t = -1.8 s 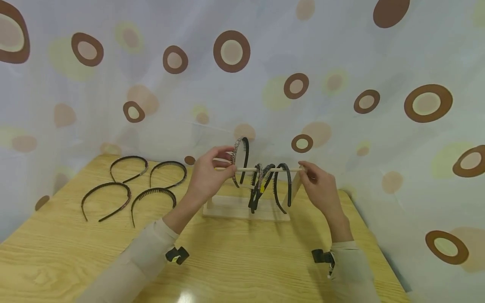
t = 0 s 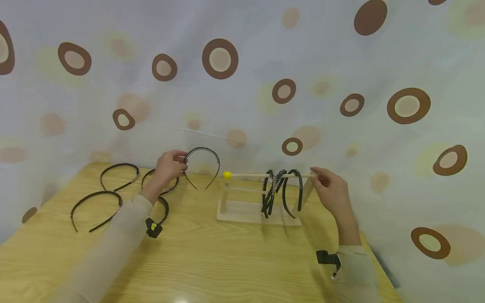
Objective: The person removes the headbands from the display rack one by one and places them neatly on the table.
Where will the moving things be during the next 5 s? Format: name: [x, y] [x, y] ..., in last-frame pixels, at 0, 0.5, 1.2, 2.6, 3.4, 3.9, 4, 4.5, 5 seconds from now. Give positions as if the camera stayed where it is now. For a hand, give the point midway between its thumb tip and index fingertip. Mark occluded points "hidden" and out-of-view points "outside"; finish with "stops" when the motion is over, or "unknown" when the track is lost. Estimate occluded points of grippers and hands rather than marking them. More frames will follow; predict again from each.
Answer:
black toothed headband: [202, 166] [198, 178] [196, 184] stops
black toothed headband with pale decoration: [268, 192] [268, 192] [268, 192] [281, 195] [276, 190] [270, 188] [270, 187] [269, 178] [262, 165]
left hand: [195, 159] [193, 169] [191, 173] [277, 183] [279, 185] [273, 186] [272, 187] [269, 182] [260, 169]

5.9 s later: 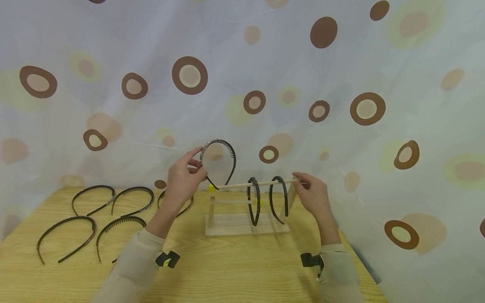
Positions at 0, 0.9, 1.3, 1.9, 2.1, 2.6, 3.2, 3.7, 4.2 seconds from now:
black toothed headband with pale decoration: [218, 162] [188, 165] [178, 202] [172, 229] [171, 230] stops
black toothed headband: [254, 199] [254, 199] [254, 199] [254, 199] [254, 199] [254, 199] [254, 199] [254, 199] [268, 197]
left hand: [210, 158] [177, 162] [170, 191] [164, 217] [162, 219] [168, 215] [238, 201] [268, 205] [271, 204]

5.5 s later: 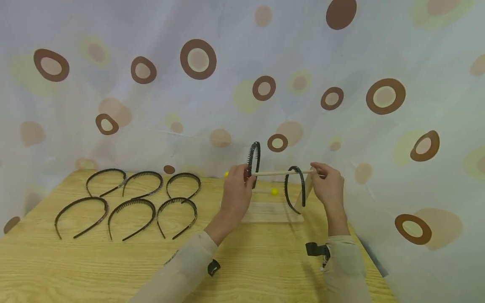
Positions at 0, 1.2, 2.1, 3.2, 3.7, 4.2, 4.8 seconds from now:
black toothed headband: [254, 164] [239, 135] [218, 168] [219, 187] stops
wooden display rack with yellow knobs: [266, 197] [266, 197] [272, 199] [275, 199] stops
left hand: [258, 172] [239, 148] [217, 169] [215, 188] [222, 179] [243, 179] [296, 190]
right hand: [315, 166] [316, 166] [320, 167] [323, 168] stops

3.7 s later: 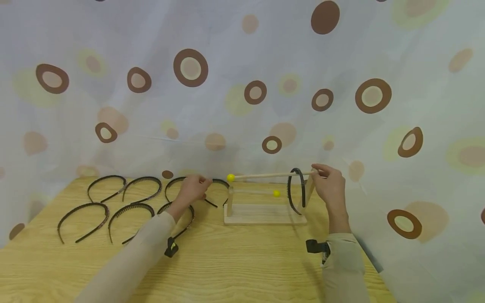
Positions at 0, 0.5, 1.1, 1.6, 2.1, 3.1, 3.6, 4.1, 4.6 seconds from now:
black toothed headband: [296, 190] [296, 190] [296, 190] [298, 191] [296, 189] [292, 168] [277, 152] [252, 138] [217, 164]
wooden display rack with yellow knobs: [269, 199] [269, 199] [270, 200] [270, 200] [270, 200] [271, 204] [273, 205] [278, 205] [283, 203]
left hand: [217, 181] [236, 180] [288, 189] [308, 183] [307, 181] [287, 173] [272, 161] [244, 149] [208, 166]
right hand: [316, 168] [316, 168] [317, 169] [318, 169] [318, 170] [322, 178] [322, 179] [327, 178] [334, 178]

